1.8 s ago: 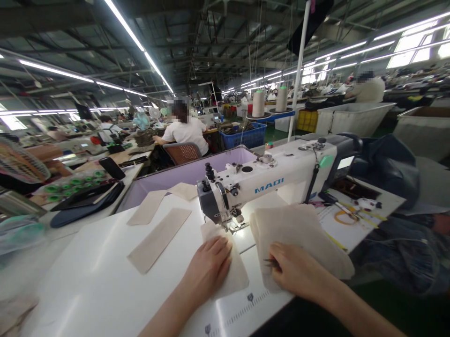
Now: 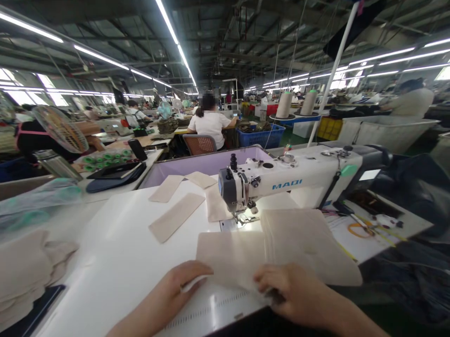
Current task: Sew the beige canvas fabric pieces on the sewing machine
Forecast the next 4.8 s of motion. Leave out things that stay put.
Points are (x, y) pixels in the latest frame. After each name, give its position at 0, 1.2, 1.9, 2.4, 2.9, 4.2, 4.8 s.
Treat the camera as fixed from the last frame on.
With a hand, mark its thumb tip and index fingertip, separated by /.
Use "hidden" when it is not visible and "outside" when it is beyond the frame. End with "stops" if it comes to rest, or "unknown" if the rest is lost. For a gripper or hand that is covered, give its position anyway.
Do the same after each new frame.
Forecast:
small dark thread snips: (273, 295) (256, 252) (257, 254) (252, 258) (249, 262) (244, 248) (245, 249)
folded beige canvas piece: (231, 259) (221, 251) (223, 255) (223, 254) (232, 240) (224, 228) (224, 218)
left hand: (202, 275)/(212, 277) (198, 248)/(197, 256) (194, 249)/(189, 259) (193, 246)/(195, 244) (231, 234)/(227, 220) (231, 219)/(230, 213) (236, 246)/(245, 238)
right hand: (272, 298)/(258, 292) (251, 251)/(247, 254) (253, 252)/(253, 262) (254, 258)/(247, 256) (247, 263)/(244, 257) (240, 251)/(242, 246) (243, 250)/(240, 242)

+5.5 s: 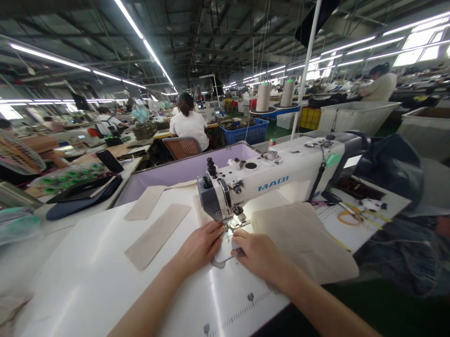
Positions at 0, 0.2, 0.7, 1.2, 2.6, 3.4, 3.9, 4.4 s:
small dark thread snips: (238, 253) (240, 258) (244, 258) (245, 267) (240, 255) (253, 243) (247, 242) (248, 251)
folded beige canvas piece: (205, 215) (205, 215) (193, 263) (195, 268) (192, 238) (220, 251) (218, 260) (220, 262)
left hand: (223, 239)/(231, 232) (222, 239)/(230, 231) (231, 260)/(231, 247) (231, 270)/(241, 256) (223, 239)/(228, 230) (198, 242)/(196, 248) (193, 252)/(190, 261) (198, 253)/(196, 258)
right hand: (236, 252)/(235, 250) (239, 258)/(238, 255) (245, 259)/(236, 247) (245, 264)/(236, 260) (240, 255)/(235, 252) (248, 244)/(241, 239) (243, 253)/(238, 233) (244, 259)/(241, 249)

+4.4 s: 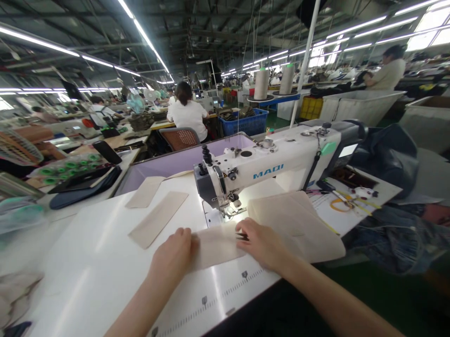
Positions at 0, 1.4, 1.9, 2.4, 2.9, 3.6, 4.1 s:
small dark thread snips: (243, 236) (233, 234) (237, 241) (235, 236) (234, 231) (235, 231) (249, 243)
folded beige canvas piece: (217, 245) (192, 242) (193, 242) (191, 234) (189, 221) (189, 220) (220, 265)
left hand: (196, 237)/(194, 242) (222, 233)/(229, 220) (224, 244)/(232, 230) (224, 240)/(231, 232) (219, 223)/(225, 218) (217, 223)/(222, 216) (224, 244)/(230, 237)
right hand: (239, 242)/(236, 234) (233, 233)/(225, 232) (236, 240)/(230, 241) (235, 234)/(226, 236) (236, 230)/(227, 232) (238, 233)/(228, 233) (247, 245)/(242, 246)

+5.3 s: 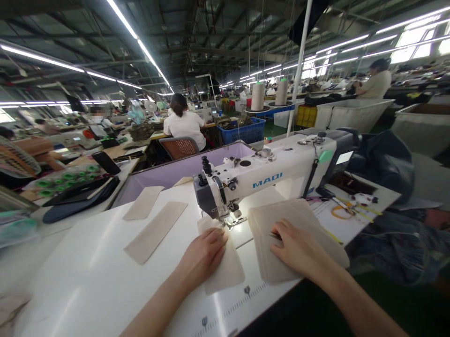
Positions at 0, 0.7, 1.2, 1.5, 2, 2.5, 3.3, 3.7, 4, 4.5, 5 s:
small dark thread snips: (276, 237) (279, 241) (272, 242) (268, 242) (242, 258) (239, 276) (248, 274) (249, 273) (249, 272) (248, 274) (248, 277)
folded beige canvas piece: (221, 255) (220, 252) (221, 253) (223, 256) (223, 258) (217, 275) (232, 287) (233, 288) (234, 285) (232, 285) (229, 279)
left hand: (224, 247)/(232, 238) (223, 243)/(229, 235) (223, 244)/(229, 235) (223, 249)/(223, 232) (229, 252)/(223, 232) (226, 272)/(216, 239) (238, 266)/(230, 238) (239, 266)/(229, 235) (238, 265)/(229, 235) (239, 264)/(230, 234) (235, 272)/(234, 246)

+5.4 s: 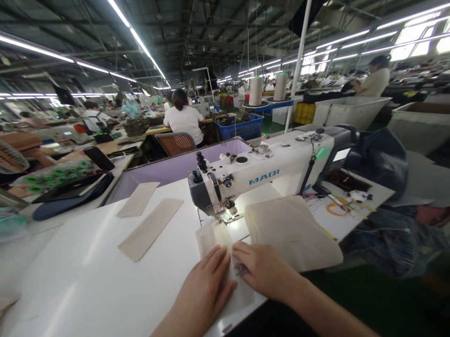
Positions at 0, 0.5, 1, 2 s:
small dark thread snips: (241, 269) (232, 247) (231, 245) hidden
folded beige canvas piece: (225, 273) (217, 242) (214, 241) (186, 189)
long folded beige canvas piece: (151, 229) (151, 229) (151, 229) (143, 235)
left hand: (232, 282)/(233, 255) (225, 255)/(226, 242) (225, 255)/(228, 239) (176, 226)/(174, 219)
right hand: (243, 270)/(234, 264) (231, 250)/(226, 244) (232, 248)/(226, 245) unknown

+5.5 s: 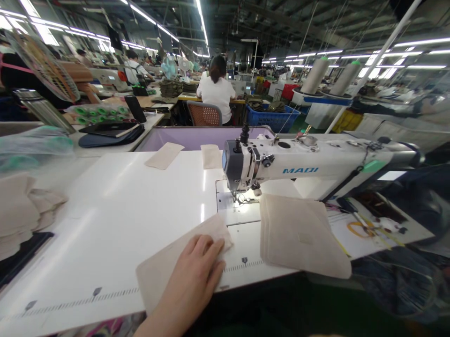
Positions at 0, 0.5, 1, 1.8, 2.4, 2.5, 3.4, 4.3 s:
small dark thread snips: hidden hidden hidden (282, 261) (277, 263) (279, 269) (276, 260) hidden
long folded beige canvas piece: (183, 263) (184, 262) (190, 254) (193, 259) (201, 258) (196, 255) (172, 147) hidden
flat beige canvas sheet: (304, 234) (304, 234) (304, 234) (304, 234) (304, 234) (304, 234) (309, 235) (235, 256)
left hand: (221, 259)/(226, 249) (213, 260)/(229, 246) (207, 275)/(228, 253) (227, 279)/(237, 250) (213, 269)/(229, 251) (199, 263)/(224, 247) (213, 195)/(211, 199) (190, 264)/(218, 254)

